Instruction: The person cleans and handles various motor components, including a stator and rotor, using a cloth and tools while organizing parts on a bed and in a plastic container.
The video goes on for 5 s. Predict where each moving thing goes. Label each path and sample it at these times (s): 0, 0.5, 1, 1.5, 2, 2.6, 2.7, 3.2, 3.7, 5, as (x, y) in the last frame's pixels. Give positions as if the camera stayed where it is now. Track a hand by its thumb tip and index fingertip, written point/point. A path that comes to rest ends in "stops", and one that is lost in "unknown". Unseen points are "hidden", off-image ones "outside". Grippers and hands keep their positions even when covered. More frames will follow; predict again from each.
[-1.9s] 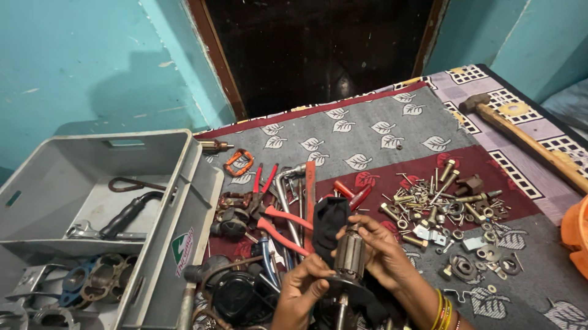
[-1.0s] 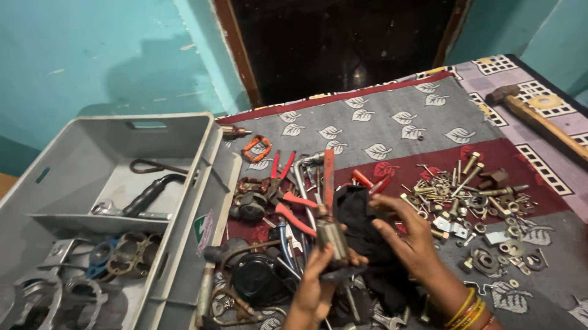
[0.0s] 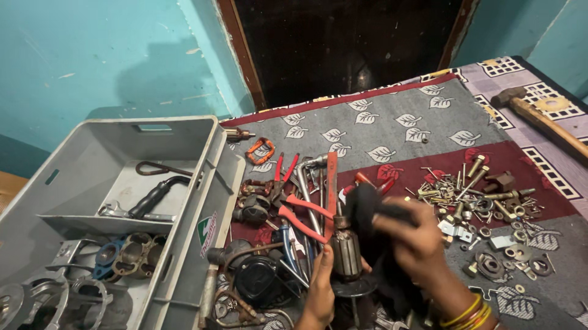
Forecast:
metal motor rotor with black fan: (346, 257) (350, 259) (347, 259) (341, 255) (336, 251) (350, 274) (351, 262) (361, 271) (376, 292) (301, 238)
black cloth: (382, 243) (386, 238) (393, 228) (394, 229) (390, 239) (364, 247) (391, 234) (399, 232) (386, 253) (352, 248)
left hand: (324, 249)/(356, 261) (333, 252)/(354, 248) (343, 255)/(356, 242) (323, 247)/(339, 237) (322, 247)/(341, 237) (342, 258)/(348, 240) (345, 259)/(357, 243) (359, 276)/(368, 260) (361, 281)/(386, 271) (283, 235)/(319, 227)
right hand: (381, 240)/(371, 231) (399, 233)/(378, 218) (417, 220)/(414, 198) (414, 228)/(411, 209) (399, 235)/(393, 220) (386, 249)/(370, 240) (413, 224)/(404, 202) (420, 220)/(412, 196) (409, 257)/(385, 215) (369, 264)/(374, 235)

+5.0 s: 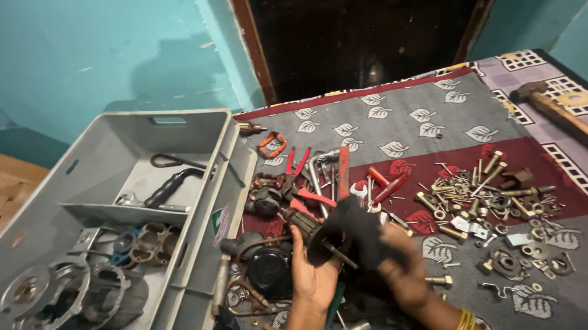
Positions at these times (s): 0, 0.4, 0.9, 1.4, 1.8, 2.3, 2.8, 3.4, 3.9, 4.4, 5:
metal motor rotor with black fan: (311, 232) (311, 232) (313, 234) (308, 235) (290, 233) (319, 242) (274, 238) (314, 247) (283, 244) (316, 248) (322, 250)
black cloth: (363, 243) (358, 251) (358, 254) (365, 259) (369, 260) (367, 262) (408, 264) (374, 278) (411, 233) (378, 243) (361, 241)
left hand: (292, 229)/(329, 222) (292, 232)/(316, 220) (294, 232)/(317, 220) (307, 239)/(322, 223) (275, 238)/(292, 220) (324, 244)/(313, 222) (260, 237)/(266, 220) (317, 247)/(307, 225) (287, 242)/(277, 223) (334, 248)/(316, 230) (348, 255)/(330, 233)
right hand: (379, 260)/(385, 231) (363, 258)/(353, 241) (372, 260)/(362, 248) (354, 270)/(353, 241) (371, 237)/(365, 218) (360, 260)/(357, 239) (429, 222)/(404, 218) (357, 264)/(352, 245) (449, 214)/(450, 203) (394, 233)/(387, 215) (381, 261)/(363, 249)

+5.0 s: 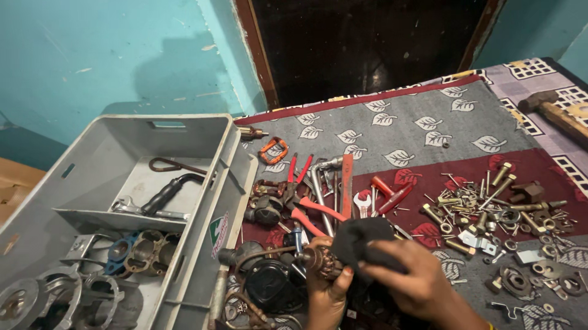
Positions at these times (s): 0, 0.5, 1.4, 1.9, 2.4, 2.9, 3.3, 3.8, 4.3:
metal motor rotor with black fan: (325, 262) (329, 264) (325, 258) (309, 255) (321, 274) (316, 275) (321, 287) (335, 293) (330, 294)
black cloth: (366, 255) (366, 250) (388, 257) (366, 259) (363, 257) (364, 260) (360, 258) (361, 257) (379, 278)
left hand: (352, 268)/(334, 244) (356, 271)/(336, 248) (335, 261)/(317, 235) (324, 253)/(310, 233) (351, 282)/(335, 263) (344, 271)/(326, 259) (353, 289)/(336, 275) (361, 291)/(349, 279) (350, 300)/(336, 271)
right hand: (387, 276)/(368, 264) (386, 273)/(365, 256) (408, 244)/(390, 228) (377, 295)/(357, 274) (378, 284)/(356, 266) (387, 289)/(370, 268) (375, 290)/(358, 266) (379, 293)/(359, 273) (370, 269)/(346, 261)

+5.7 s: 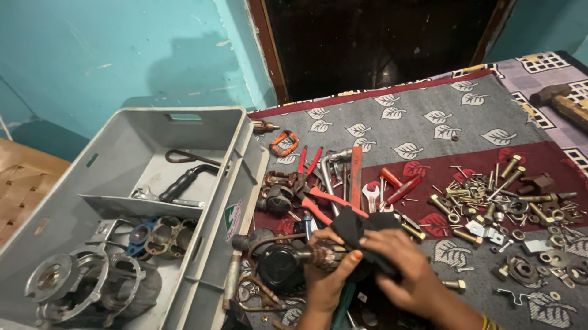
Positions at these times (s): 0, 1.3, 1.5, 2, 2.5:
metal motor rotor with black fan: (331, 256) (346, 247) (346, 248) (354, 251) (359, 253)
black cloth: (366, 237) (387, 223) stops
left hand: (359, 255)/(338, 242) (322, 240)/(338, 222) (325, 239)/(341, 224) (343, 246)/(352, 227) (346, 251)/(352, 228)
right hand: (384, 274)/(369, 243) (367, 264)/(363, 236) (369, 260)/(364, 235) (370, 262)/(366, 236) (373, 264)/(367, 237)

